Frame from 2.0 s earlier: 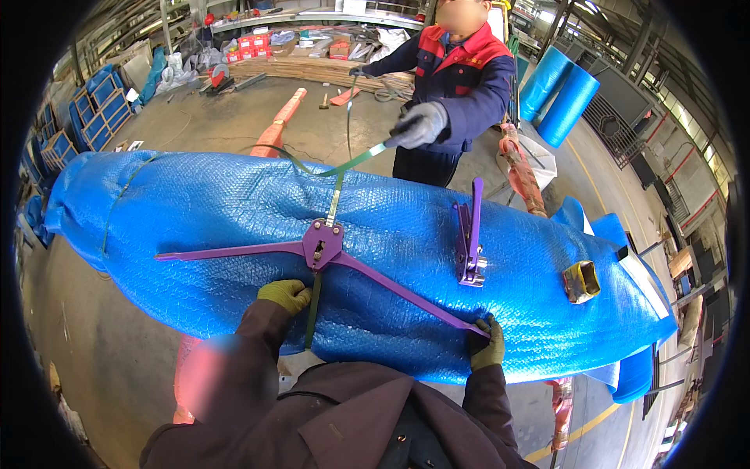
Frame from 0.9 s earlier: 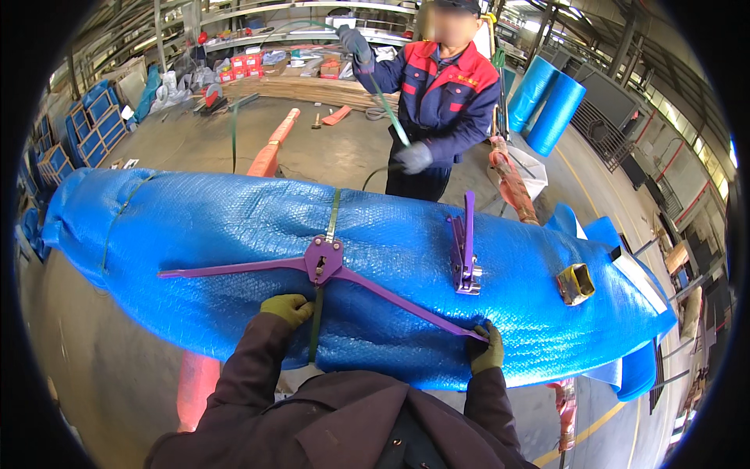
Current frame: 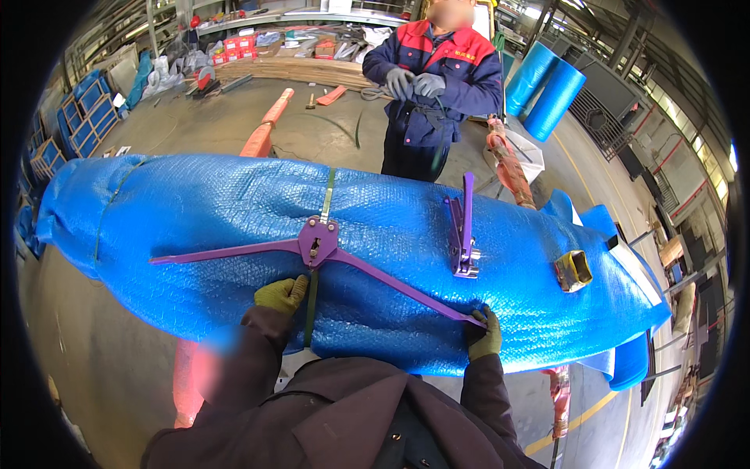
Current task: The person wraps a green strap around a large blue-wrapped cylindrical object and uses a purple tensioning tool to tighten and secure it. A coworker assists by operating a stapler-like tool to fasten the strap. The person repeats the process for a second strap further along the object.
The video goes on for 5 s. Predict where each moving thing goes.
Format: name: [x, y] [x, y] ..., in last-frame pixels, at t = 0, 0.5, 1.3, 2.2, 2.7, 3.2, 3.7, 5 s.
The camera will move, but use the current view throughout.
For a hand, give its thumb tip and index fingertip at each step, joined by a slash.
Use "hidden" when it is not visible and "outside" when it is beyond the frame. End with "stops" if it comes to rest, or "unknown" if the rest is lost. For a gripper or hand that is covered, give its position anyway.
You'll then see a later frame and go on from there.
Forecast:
green plastic strap: [439, 103] [439, 103] [439, 103] [439, 103] [439, 103] [579, 304] [557, 291] [410, 290]
left hand: [305, 279]/[298, 295] [304, 277]/[294, 296] [416, 315]/[420, 287] [434, 332]/[440, 305] [504, 366]/[504, 336] [542, 335]/[526, 348] [537, 351]/[526, 358] [495, 361]/[484, 364]
right hand: [492, 311]/[487, 306] [489, 312]/[485, 308] [485, 310]/[479, 305] [560, 361]/[572, 355] [522, 341]/[540, 332] [524, 371]/[524, 367] [486, 379]/[480, 377] [458, 366]/[455, 369]

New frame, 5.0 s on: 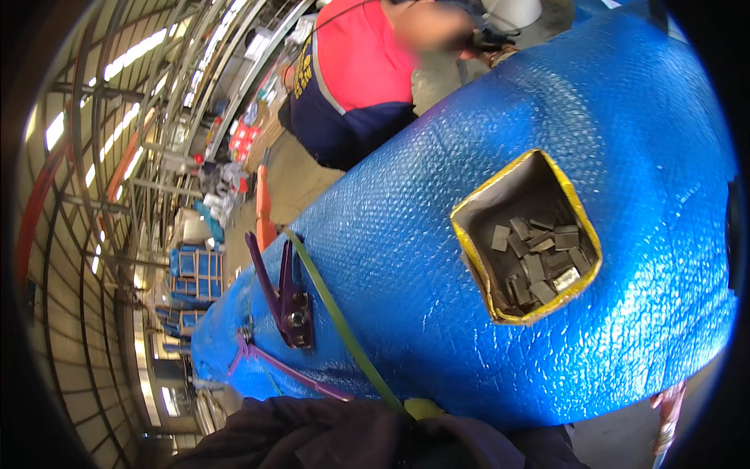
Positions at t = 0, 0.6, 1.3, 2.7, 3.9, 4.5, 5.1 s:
small yellow box of metal clips: [527, 238] [527, 238] [527, 238] [527, 238] [642, 61] [686, 103] [687, 107]
green plastic strap: [346, 334] [340, 354] [344, 352] [360, 378] outside outside [241, 421]
left hand: [446, 414]/[450, 409] [445, 422]/[448, 417] [403, 434]/[406, 432] [484, 417]/[486, 414] [533, 402]/[529, 393] [528, 364]/[530, 362] [508, 347]/[505, 335]
right hand: [501, 366]/[508, 363] [507, 372]/[514, 369] [508, 381]/[514, 379] [536, 397]/[536, 395] [665, 152]/[655, 115] [691, 138]/[688, 93] [492, 384]/[506, 344]

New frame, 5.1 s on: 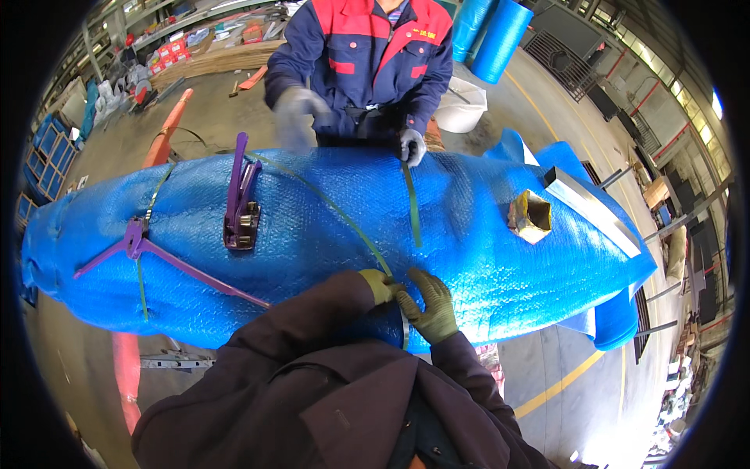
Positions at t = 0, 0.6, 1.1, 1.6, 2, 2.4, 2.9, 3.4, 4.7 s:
green plastic strap: [355, 229] [350, 221] [346, 229] [342, 247] [364, 247] [356, 236] [390, 229] [397, 234] [398, 228]
left hand: [402, 286]/[392, 287] [381, 272]/[372, 279] [380, 280]/[366, 284] [390, 275]/[390, 285] [421, 286]/[426, 297] [383, 254]/[387, 267] [383, 258]/[385, 268] [383, 260]/[385, 268] [393, 269]/[393, 271]
right hand: [401, 297]/[412, 274] [383, 308]/[394, 280] [383, 307]/[389, 284] [424, 346]/[422, 323] [445, 334]/[455, 314] [439, 310]/[444, 294] [440, 311]/[448, 292] [441, 307]/[448, 293] [444, 304]/[451, 293]

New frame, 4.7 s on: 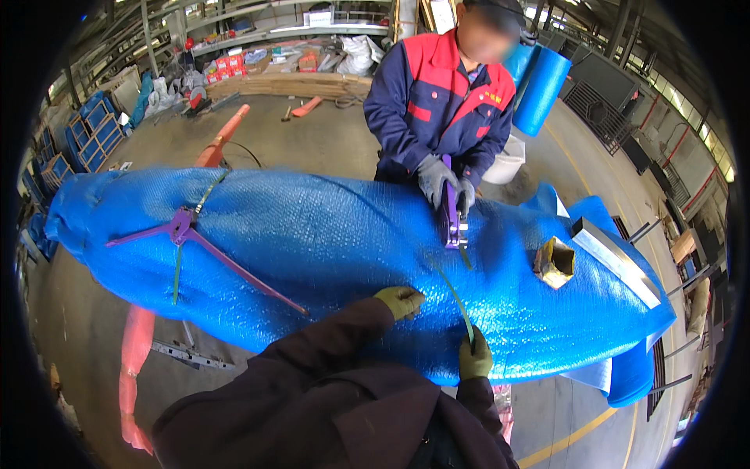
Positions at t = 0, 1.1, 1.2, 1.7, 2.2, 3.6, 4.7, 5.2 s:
green plastic strap: [431, 265] [434, 270] [435, 273] [437, 277] [467, 272] [471, 306] stops
left hand: [424, 298]/[423, 302] [419, 298]/[419, 302] [419, 298]/[418, 302] [417, 296]/[416, 303] [416, 294]/[414, 298] [413, 325]/[412, 297] [425, 358]/[420, 328] [265, 275]/[235, 278]
right hand: [466, 339]/[473, 329] [461, 343]/[471, 329] [462, 342]/[471, 329] [462, 340]/[471, 327] [462, 335]/[471, 325] outside/[449, 466] [446, 395]/[448, 383] [483, 335]/[477, 338]

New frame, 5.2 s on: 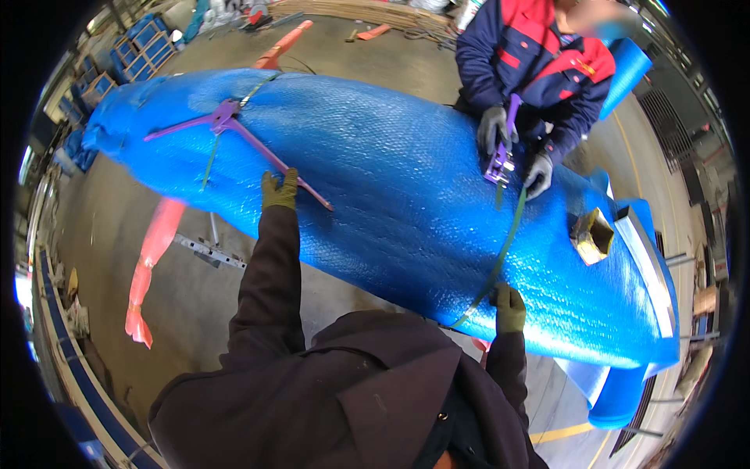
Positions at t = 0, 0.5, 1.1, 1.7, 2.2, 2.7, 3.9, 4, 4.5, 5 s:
purple long-handled strap crimper: [224, 116] [228, 118] [229, 118] [295, 130] [288, 127] [265, 99] [418, 142] stops
left hand: [297, 171]/[266, 172] [271, 149]/[275, 155] [273, 127]/[278, 137] [356, 177]/[361, 183] [360, 196]/[356, 199] [315, 178]/[327, 173] [448, 259]/[441, 270] [446, 265]/[437, 279] [428, 190]/[420, 190] [481, 227]/[487, 190]
right hand: [502, 285]/[495, 287] [505, 271]/[493, 280] [505, 270]/[493, 280] [506, 269]/[494, 278] [509, 270]/[498, 280] [511, 269]/[501, 279] [505, 269]/[494, 278] stops

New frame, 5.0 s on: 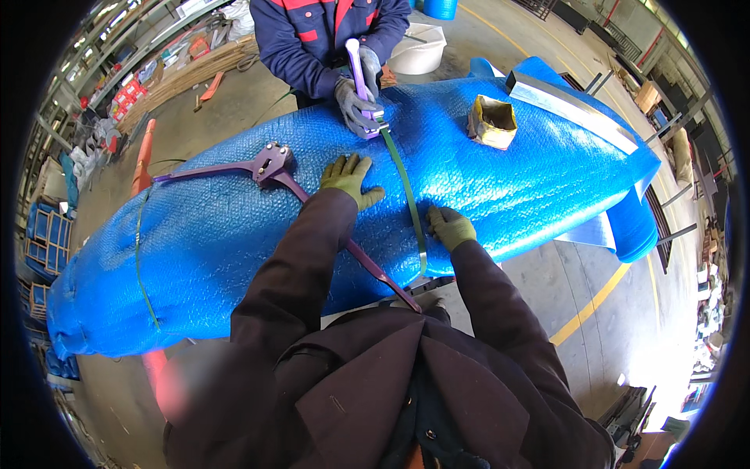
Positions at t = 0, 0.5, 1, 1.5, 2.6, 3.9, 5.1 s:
small yellow box of metal clips: [492, 122] [492, 122] [492, 122] [492, 122] [485, 125] [481, 134] [480, 131]
left hand: [380, 191]/[364, 156] [382, 193]/[367, 158] [381, 192]/[367, 156] [384, 205]/[363, 158] [377, 217]/[349, 169] stops
right hand: [429, 208]/[429, 221] [430, 207]/[430, 221] [427, 216]/[428, 216] [425, 241]/[422, 222] [482, 115]/[476, 108] [470, 127]/[471, 126] [478, 124]/[471, 116]

